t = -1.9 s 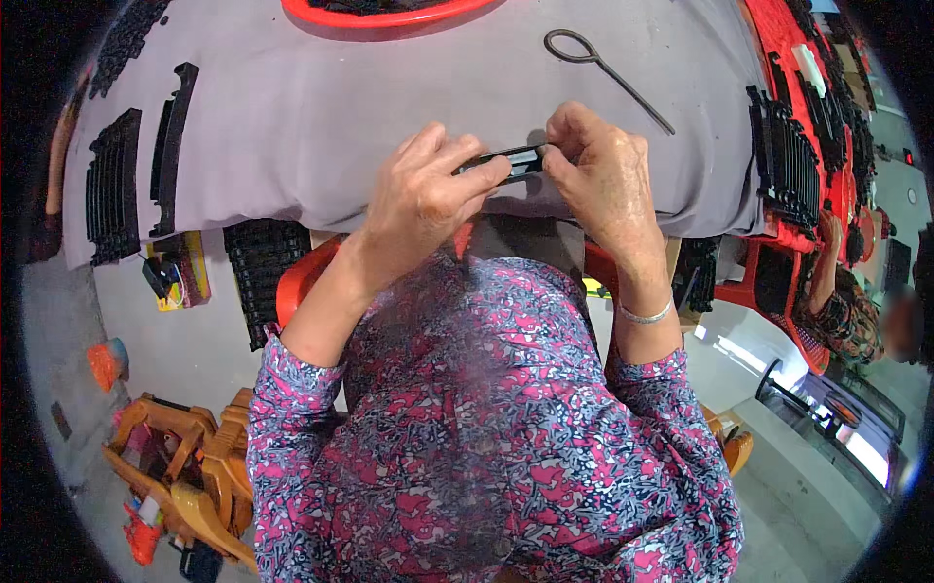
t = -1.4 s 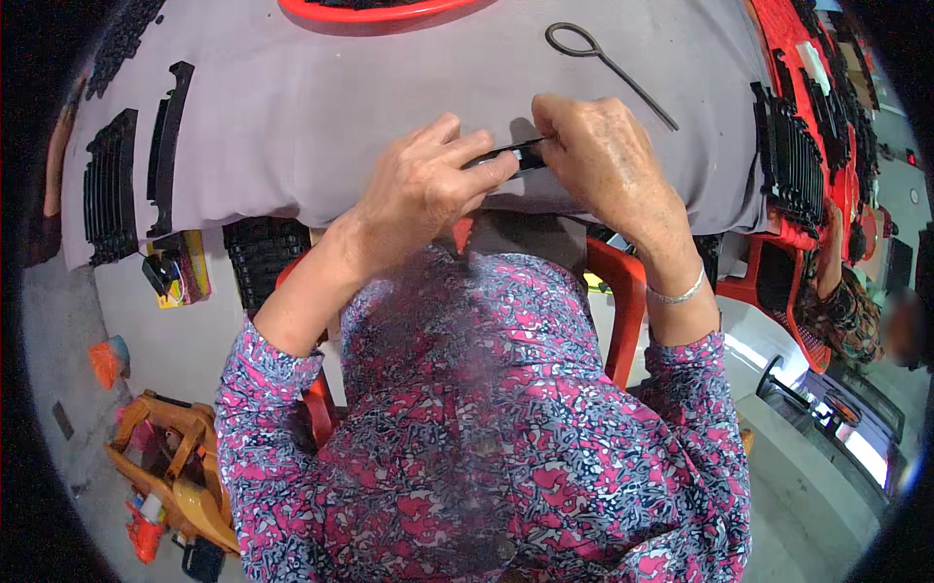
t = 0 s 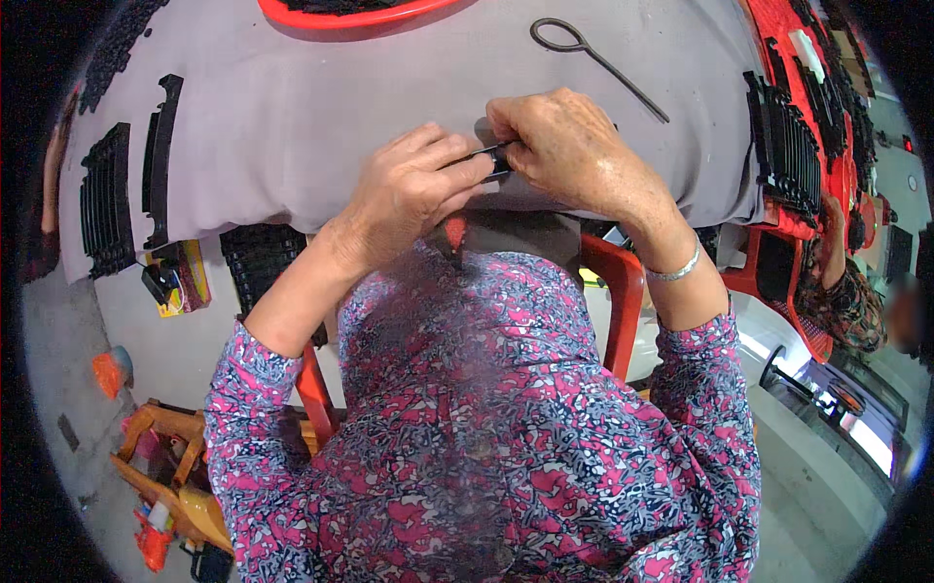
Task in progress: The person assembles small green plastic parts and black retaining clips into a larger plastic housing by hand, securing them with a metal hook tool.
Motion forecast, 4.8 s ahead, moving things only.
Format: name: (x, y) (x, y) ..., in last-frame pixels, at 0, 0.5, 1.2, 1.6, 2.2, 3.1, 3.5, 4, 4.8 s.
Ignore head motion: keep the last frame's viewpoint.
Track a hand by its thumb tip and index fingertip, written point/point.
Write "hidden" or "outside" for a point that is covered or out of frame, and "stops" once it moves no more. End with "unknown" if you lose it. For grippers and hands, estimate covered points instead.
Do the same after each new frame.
metal hook tool with loop handle: (604, 63) (604, 63) (578, 37) (606, 16) (671, 89) (645, 106) (664, 95) (660, 95) (652, 95)
long black plastic housing: (492, 160) (486, 157) (520, 151) (518, 148) (511, 150) stops
left hand: (470, 191)/(487, 164) (467, 191)/(478, 162) (502, 179)/(526, 165) (505, 186)/(527, 160) (503, 190)/(532, 160) (502, 192)/(537, 164) (500, 195)/(539, 162) (497, 196)/(532, 163) (491, 195)/(526, 165)
right hand: (519, 141)/(516, 132) (514, 140)/(511, 128) (547, 40)/(567, 21) (587, 18)/(590, 30) (716, 36)/(671, 96) (636, 41)/(644, 107) (669, 29)/(660, 106) (665, 48)/(656, 104) (669, 70)/(644, 109)

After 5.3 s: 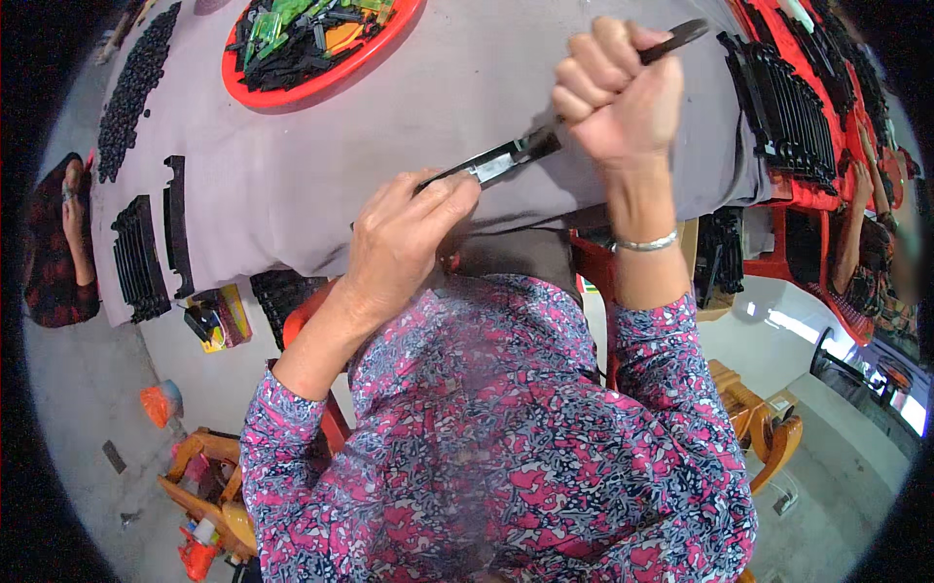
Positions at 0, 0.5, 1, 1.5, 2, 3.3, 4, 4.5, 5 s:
metal hook tool with loop handle: (619, 70) (557, 125) (479, 219) (599, 114) (565, 77) (557, 81) (563, 84) (594, 94) (561, 103)
long black plastic housing: (460, 175) (450, 175) (431, 160) (441, 175) (435, 180) (443, 180) (444, 173) (431, 189) (438, 190)
left hand: (449, 217)/(470, 187) (428, 200)/(446, 178) (408, 173)/(406, 127) (428, 198)/(430, 158) (436, 200)/(447, 181) (432, 209)/(454, 180) (431, 205)/(438, 169) (417, 223)/(404, 183) (426, 219)/(407, 188)
right hand: (643, 21)/(637, 77) (538, 146)/(545, 143) (473, 219)/(450, 220) (627, 49)/(622, 126) (597, 27)/(584, 82) (577, 35)/(576, 100) (610, 34)/(586, 85) (596, 44)/(576, 56) (561, 86)/(569, 91)

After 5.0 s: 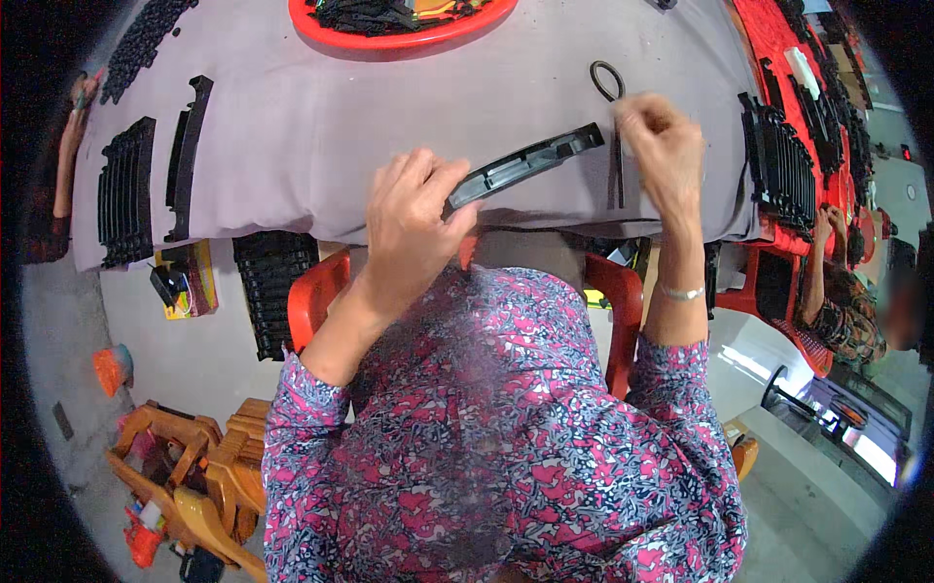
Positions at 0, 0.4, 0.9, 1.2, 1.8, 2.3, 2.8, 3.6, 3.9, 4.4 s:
long black plastic housing: (489, 178) (489, 182) (492, 183) (490, 181) (470, 194) (399, 187) (194, 143) stops
left hand: (469, 204)/(463, 169) (470, 203)/(469, 169) (473, 205)/(474, 169) (467, 206)/(472, 167) (468, 209)/(478, 169) (403, 210)/(390, 175) (218, 175)/(188, 181) (197, 175)/(169, 172) (196, 182)/(164, 177) (233, 183)/(194, 164)
right hand: (616, 111)/(617, 117) (525, 199)/(536, 176) (544, 187)/(537, 168) (536, 218)/(517, 166) (495, 210)/(503, 198) (487, 215)/(475, 180) (477, 178)/(476, 174) (613, 27)/(630, 13) outside outside

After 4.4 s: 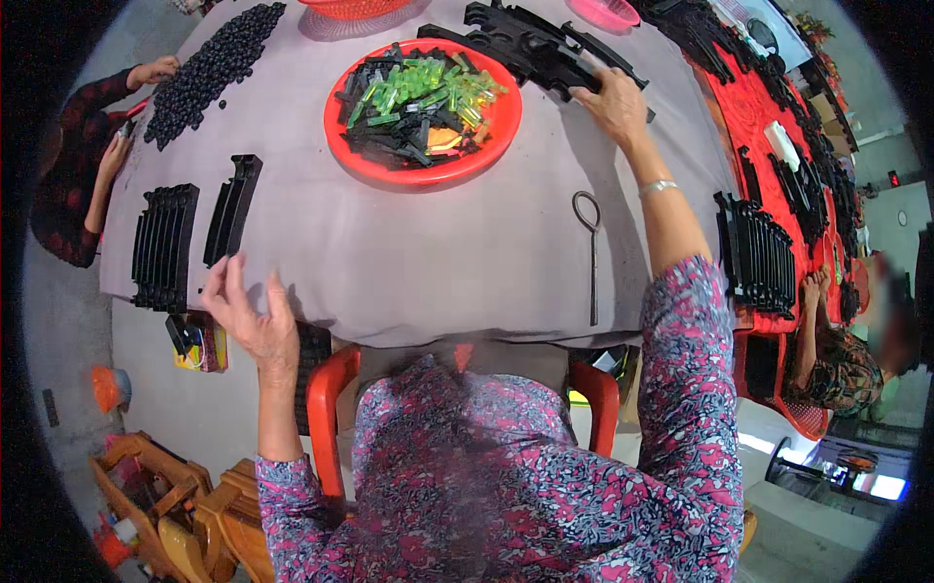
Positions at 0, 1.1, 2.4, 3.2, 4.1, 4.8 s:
long black plastic housing: (587, 76) (450, 282) (455, 303) (464, 299) (466, 300) (471, 306)
left hand: (267, 275)/(236, 252) (455, 292)/(446, 263) (463, 308)/(461, 282) (464, 308)/(473, 268) (463, 304)/(470, 261) (461, 301)/(466, 256)
right hand: (572, 93)/(589, 78) (476, 119)/(488, 110) (497, 295)/(499, 284) (483, 303)/(488, 283) (489, 318)/(480, 294) (558, 246)/(566, 221)

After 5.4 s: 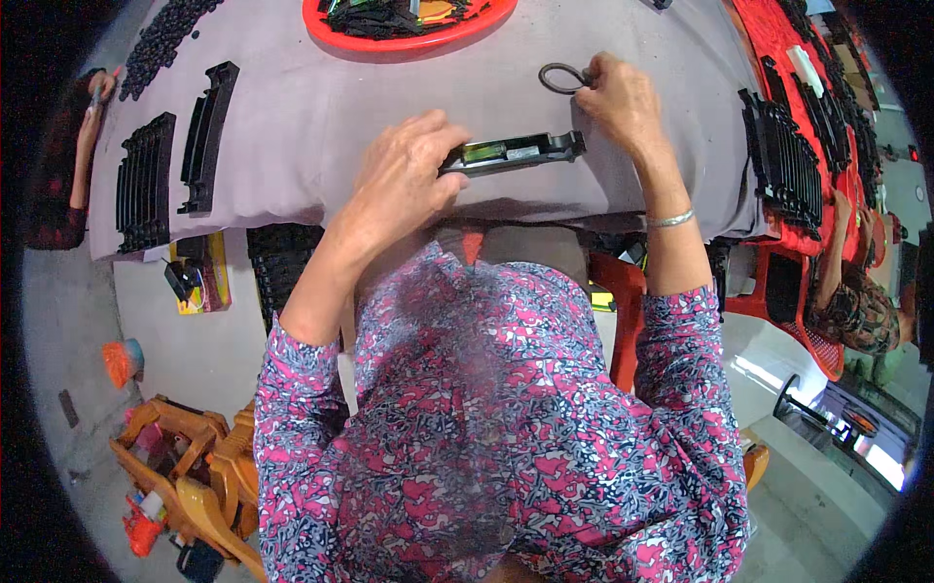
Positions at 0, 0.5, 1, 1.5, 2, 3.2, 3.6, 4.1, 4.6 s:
metal hook tool with loop handle: (593, 85) (591, 106) (582, 130) (579, 142) (579, 151) (527, 162) (522, 171) (557, 147) (624, 111)
small green plastic part: (485, 150) (494, 150) (488, 154) (486, 159) (473, 161) (474, 162) (470, 166) (474, 161) (478, 161)
left hand: (460, 182)/(462, 133) (464, 176)/(474, 136) (458, 178)/(479, 128) (468, 186)/(468, 143) (468, 183)/(486, 142) (465, 183)/(502, 129) (468, 185)/(505, 133) (460, 189)/(488, 127) (468, 189)/(479, 132)
right hand: (584, 86)/(595, 75) (575, 121)/(574, 103) (552, 146)/(554, 126) (550, 152)/(551, 136) (551, 155)/(550, 141) (500, 166)/(489, 140) (496, 170)/(486, 151) (509, 143)/(504, 128) (678, 55)/(635, 113)

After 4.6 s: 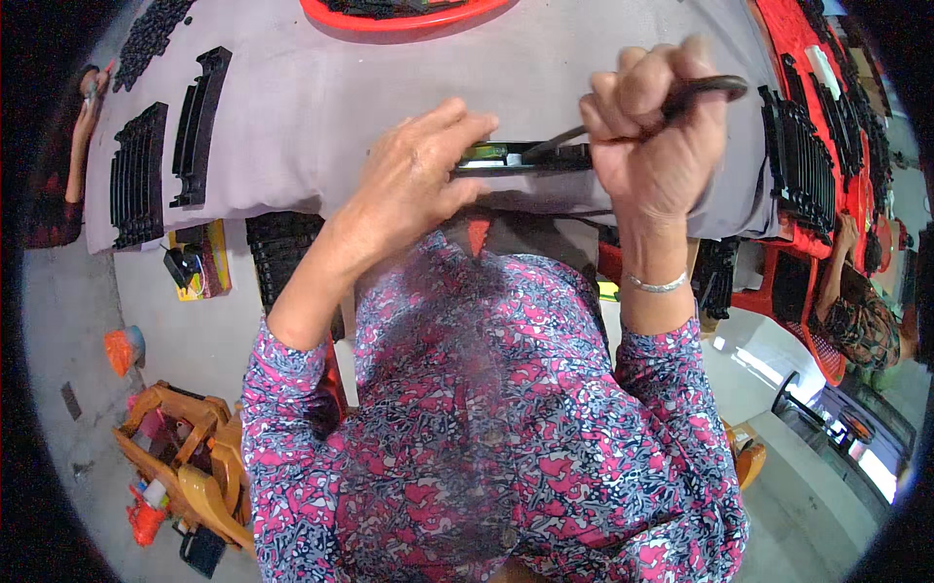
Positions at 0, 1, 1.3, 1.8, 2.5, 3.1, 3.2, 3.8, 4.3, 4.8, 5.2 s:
metal hook tool with loop handle: (649, 108) (607, 113) (578, 109) (565, 97) (542, 103) (520, 103) (519, 102) (530, 94) (624, 69) (587, 75) (574, 82)
long black plastic housing: (485, 157) (485, 158) (481, 154) (493, 143) (489, 133) (483, 128) (481, 128) (476, 128) (479, 137) (473, 139) (470, 141)
small green plastic part: (485, 150) (486, 151) (481, 149) (491, 136) (488, 126) (482, 126) (481, 126) (474, 125) (480, 131) (476, 135) (474, 135)
left hand: (473, 180)/(486, 119) (490, 173)/(492, 134) (489, 170)/(491, 132) (487, 159)/(490, 124) (483, 149)/(479, 113) (476, 149)/(475, 113) (475, 148)/(474, 117) (466, 148)/(473, 94) (477, 162)/(477, 116) stops
right hand: (709, 51)/(659, 110) (621, 49)/(609, 123) (565, 39)/(575, 113) (557, 69)/(555, 116) (511, 123)/(523, 107) (491, 121)/(513, 111) (491, 120)/(512, 111) (488, 105)/(513, 102) (675, 15)/(629, 72) (633, 32)/(576, 89) (616, 36)/(575, 84)

